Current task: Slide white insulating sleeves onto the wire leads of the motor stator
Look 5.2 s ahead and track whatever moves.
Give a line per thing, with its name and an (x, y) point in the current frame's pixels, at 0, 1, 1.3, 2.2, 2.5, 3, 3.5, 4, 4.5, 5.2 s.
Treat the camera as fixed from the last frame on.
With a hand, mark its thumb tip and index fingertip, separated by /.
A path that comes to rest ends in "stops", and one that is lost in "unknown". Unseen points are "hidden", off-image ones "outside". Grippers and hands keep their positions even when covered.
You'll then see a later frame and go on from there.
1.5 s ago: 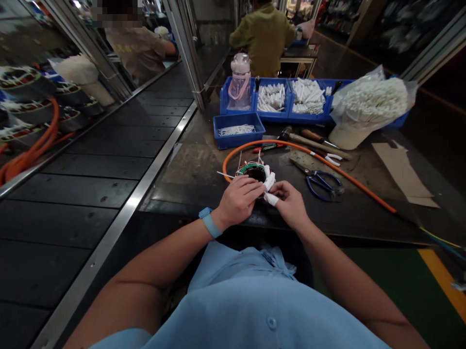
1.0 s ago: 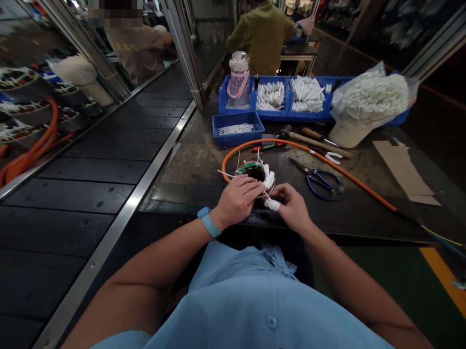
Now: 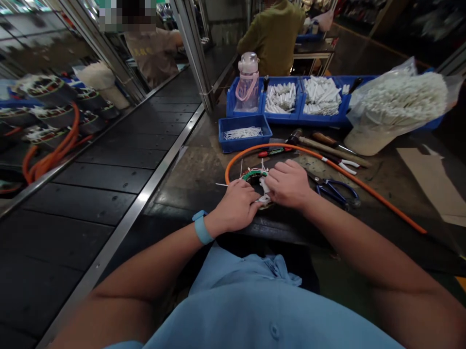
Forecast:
motor stator: (256, 187) (256, 188) (257, 193) (254, 197) (255, 197) (258, 196) (258, 198) (257, 198) (258, 197) (250, 192)
thin white sleeve: hidden hidden hidden hidden hidden (282, 238) (275, 231) (263, 226) (263, 226) (256, 224)
left hand: (263, 206)/(260, 207) (264, 211)/(255, 209) (259, 212)/(257, 206) (256, 215)/(253, 210) (258, 216)/(264, 199) (264, 213)/(265, 203) (264, 214)/(264, 190) (263, 214)/(271, 207) (263, 215)/(272, 208) (255, 214)/(249, 213)
right hand: (267, 190)/(274, 195) (261, 191)/(262, 194) (374, 125)/(380, 113) (397, 116)/(399, 104) (337, 215)/(340, 214) (308, 285)/(307, 290) (289, 253)/(279, 254) (275, 234)/(280, 221) (267, 214)/(275, 214) (263, 204)/(261, 205)

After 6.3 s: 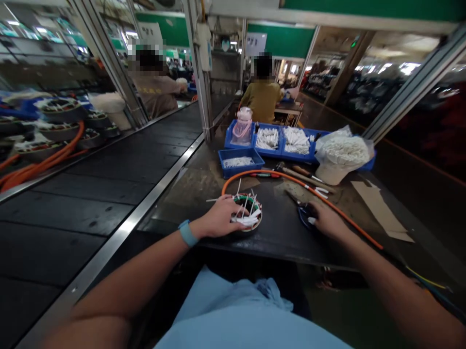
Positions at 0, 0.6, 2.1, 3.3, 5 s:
blue-handled pliers: (302, 208) (289, 229) (266, 204) (284, 223) (282, 208)
left hand: (246, 227)/(250, 219) (253, 209)/(255, 207) (237, 188)/(239, 189) (237, 215)/(241, 212) (242, 210)/(246, 212)
right hand: (313, 220)/(307, 204) (290, 225)/(281, 222) (264, 200)/(261, 197) (284, 219)/(276, 216) unknown

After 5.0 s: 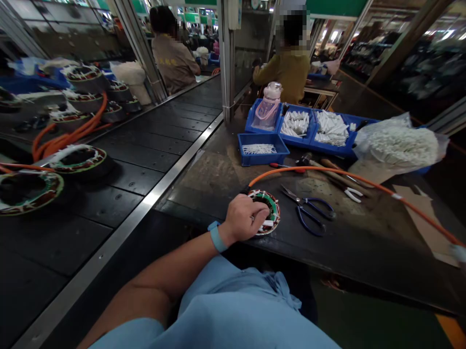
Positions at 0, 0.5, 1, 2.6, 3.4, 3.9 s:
motor stator: (261, 212) (261, 227) (259, 230) (242, 193) (253, 188) (250, 193)
orange cable: hidden hidden outside (297, 271) stops
red and black marker: (289, 168) (289, 168) (289, 168) (289, 168) (311, 174) (300, 233)
left hand: (267, 211)/(269, 211) (347, 348)/(354, 301) (270, 227)/(268, 217) (243, 183)/(240, 194) (265, 204)/(268, 187) (284, 258)/(267, 241)

